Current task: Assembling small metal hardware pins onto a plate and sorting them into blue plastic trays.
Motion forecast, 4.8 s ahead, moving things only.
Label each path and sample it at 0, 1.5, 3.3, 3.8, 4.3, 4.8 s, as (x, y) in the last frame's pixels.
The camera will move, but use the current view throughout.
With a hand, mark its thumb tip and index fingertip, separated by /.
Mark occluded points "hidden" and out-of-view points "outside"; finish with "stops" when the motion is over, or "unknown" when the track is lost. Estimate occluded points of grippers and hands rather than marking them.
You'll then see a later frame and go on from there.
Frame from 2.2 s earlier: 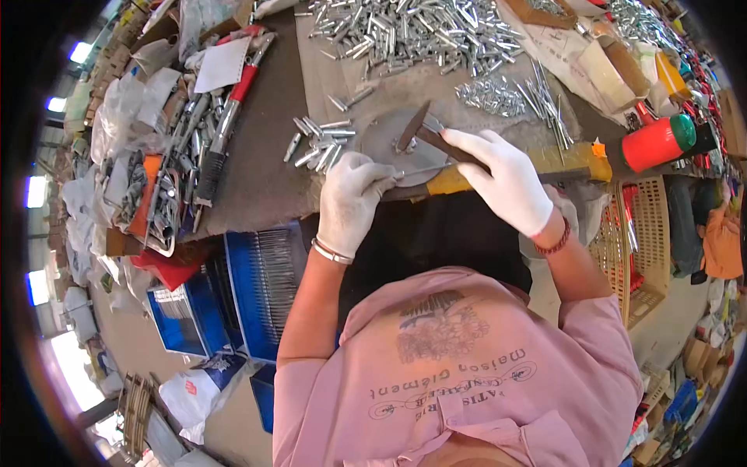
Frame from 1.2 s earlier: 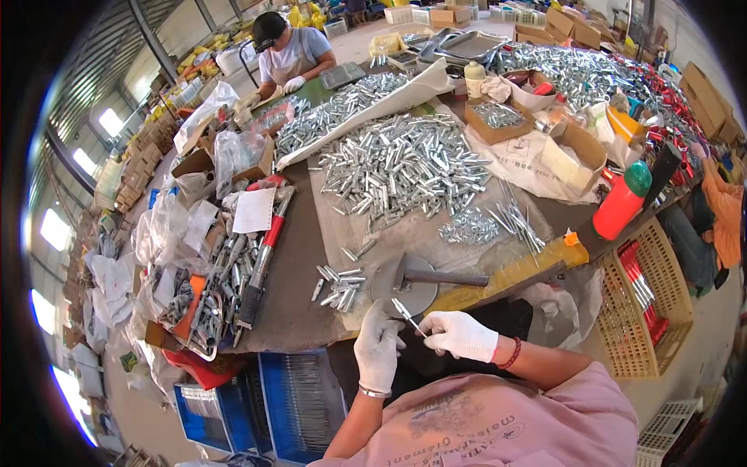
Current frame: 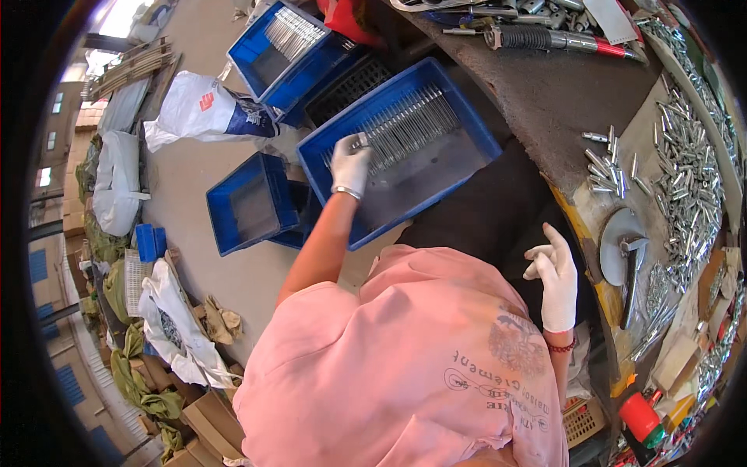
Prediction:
left hand: (368, 147)/(356, 135) (592, 182)/(600, 183) (587, 244)/(594, 239) (589, 241)/(597, 240) (586, 242)/(597, 240) (592, 247)/(598, 245)
right hand: (540, 257)/(544, 226) (617, 326)/(621, 322) (605, 276)/(604, 277) (606, 266)/(605, 267) (643, 308)/(644, 307) (644, 295)/(645, 296)

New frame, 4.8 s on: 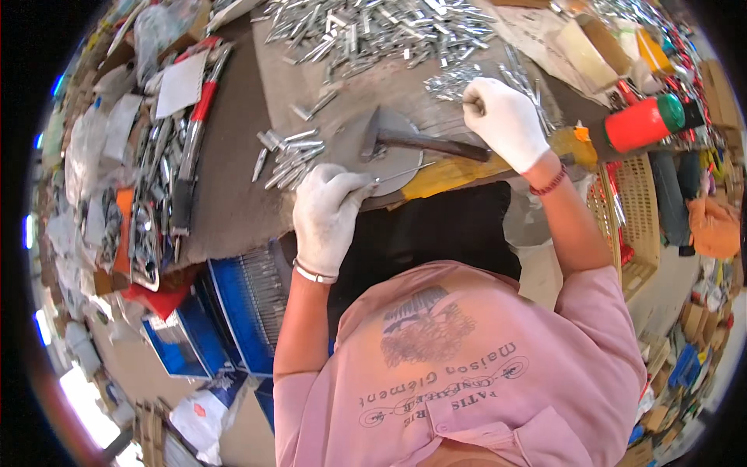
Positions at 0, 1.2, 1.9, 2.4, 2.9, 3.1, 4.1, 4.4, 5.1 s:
silver metal sleeve: (371, 183) (370, 183) (370, 185) (372, 181) (314, 212) (269, 278) hidden hidden hidden
thin metal rod: (406, 172) (406, 173) (401, 176) (395, 211) (349, 251) (305, 292) hidden hidden hidden
left hand: (367, 191)/(364, 186) (368, 192)/(363, 187) (366, 196)/(362, 187) (366, 211)/(344, 181) (325, 236)/(297, 215) (280, 286)/(263, 280) (266, 343)/(269, 344) (225, 264)/(220, 261) (320, 174)/(319, 159)
right hand: (467, 107)/(469, 105) (440, 153)/(424, 127) (419, 175)/(419, 158) (406, 233)/(403, 224) (388, 256)/(367, 225) (397, 242)/(375, 218) (391, 247)/(377, 232) (392, 253)/(384, 247) (535, 129)/(539, 130)

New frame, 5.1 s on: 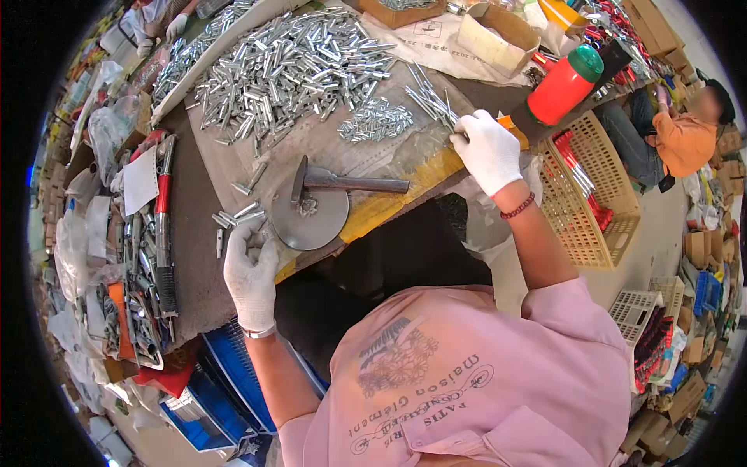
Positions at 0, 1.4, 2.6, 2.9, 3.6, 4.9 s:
silver metal sleeve: (252, 224) (310, 238) (311, 238) (311, 237) (306, 238) (314, 235)
thin metal rod: (449, 113) (328, 226) (340, 219) (339, 219) hidden (341, 216)
left hand: (269, 240)/(265, 227) (310, 241)/(306, 234) stops
right hand: (455, 136)/(460, 135) (341, 217)/(340, 217) (395, 136)/(397, 131) (393, 140)/(396, 135) (313, 217)/(274, 205) (375, 198)/(348, 176)

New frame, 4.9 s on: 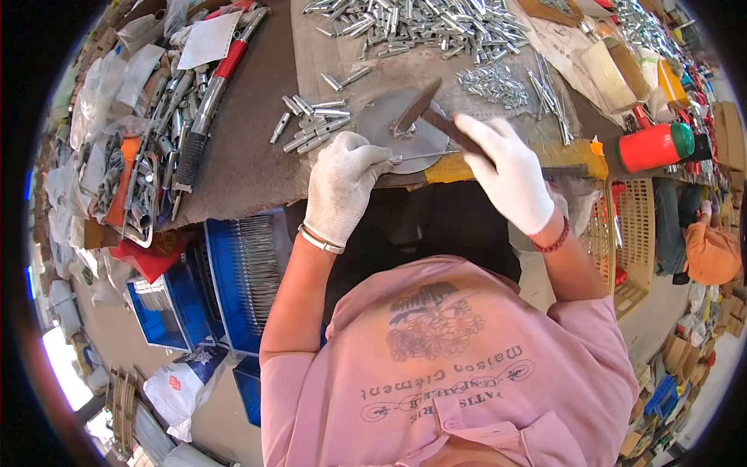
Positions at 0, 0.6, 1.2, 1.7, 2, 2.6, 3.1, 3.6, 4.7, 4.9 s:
small hammer: (444, 125) (428, 123) stops
silver metal sleeve: (392, 160) (391, 163) (394, 163) (322, 190) (259, 288) hidden hidden hidden hidden hidden
thin metal rod: (430, 154) (423, 158) (412, 198) (353, 233) (292, 299) hidden hidden hidden hidden hidden
left hand: (388, 168)/(385, 159) (386, 173)/(384, 161) (381, 191)/(367, 158) (333, 213)/(308, 188) (267, 295)/(255, 292) (259, 322)/(257, 321) (221, 304)/(223, 305) (320, 148)/(315, 140) (384, 167)/(384, 159) (383, 164)/(382, 154)
right hand: (474, 153)/(461, 119) (453, 159)/(444, 135) (423, 221)/(416, 212) (408, 233)/(390, 195) (409, 227)/(389, 202) (410, 223)/(393, 204) (402, 237)/(388, 223) (431, 242)/(421, 233) (449, 152)/(449, 151) (442, 152)/(443, 152)

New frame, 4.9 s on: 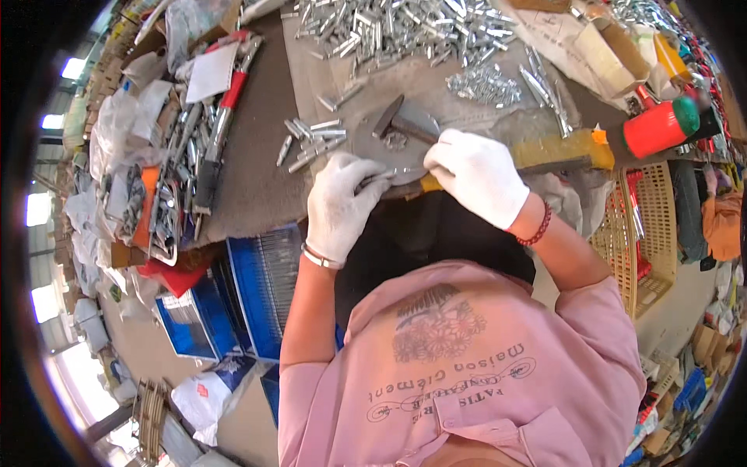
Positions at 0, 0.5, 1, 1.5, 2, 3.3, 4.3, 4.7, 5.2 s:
small hammer: (417, 131) (417, 131) (417, 131) (417, 131) (417, 131) (426, 162) (421, 142) stops
silver metal sleeve: (383, 175) (388, 183) (383, 185) (384, 185) (383, 179) (389, 179) (394, 178) (337, 205) hidden
thin metal rod: (413, 169) (410, 179) (419, 175) (422, 174) hidden (416, 174) (413, 211) (369, 245) hidden
left hand: (382, 183)/(380, 174) (384, 189)/(383, 180) (378, 192)/(378, 182) (380, 190)/(379, 181) (382, 191)/(382, 182) (385, 188)/(382, 178) (383, 205)/(367, 175) (349, 226)/(327, 201) (282, 335)/(277, 335)
right hand: (436, 167)/(437, 166) (429, 173)/(428, 175) (456, 144)/(455, 138) (498, 111)/(499, 110) (403, 174)/(401, 172) (468, 186)/(438, 168) (423, 231)/(418, 225) (410, 243)/(394, 218) (408, 238)/(395, 225)

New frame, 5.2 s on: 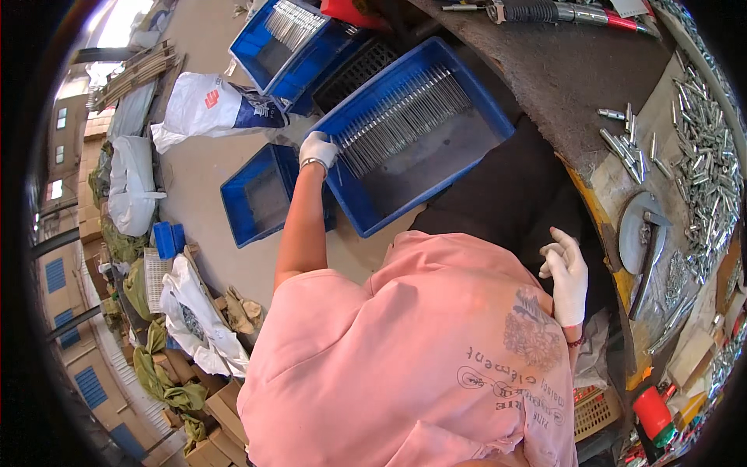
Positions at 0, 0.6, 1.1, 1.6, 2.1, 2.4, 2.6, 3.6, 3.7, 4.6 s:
silver metal sleeve: hidden hidden hidden hidden (615, 197) (612, 220) (611, 220) (612, 219) (611, 217) (612, 225)
thin metal rod: hidden hidden hidden hidden hidden (679, 302) (628, 263) (622, 246) (623, 243) (620, 253)
left hand: (333, 141)/(328, 136) (317, 137)/(319, 138) (500, 82)/(498, 72) (579, 130)/(594, 123) (611, 205)/(617, 197) (607, 225)/(617, 220) stops
right hand: (552, 253)/(552, 230) (550, 261)/(547, 241) (548, 261)/(547, 243) (607, 324)/(611, 315) (668, 313)/(664, 317) (671, 312)/(673, 309) (627, 273)/(627, 271) (626, 264)/(626, 262) (626, 261)/(627, 261) (658, 292)/(658, 291)

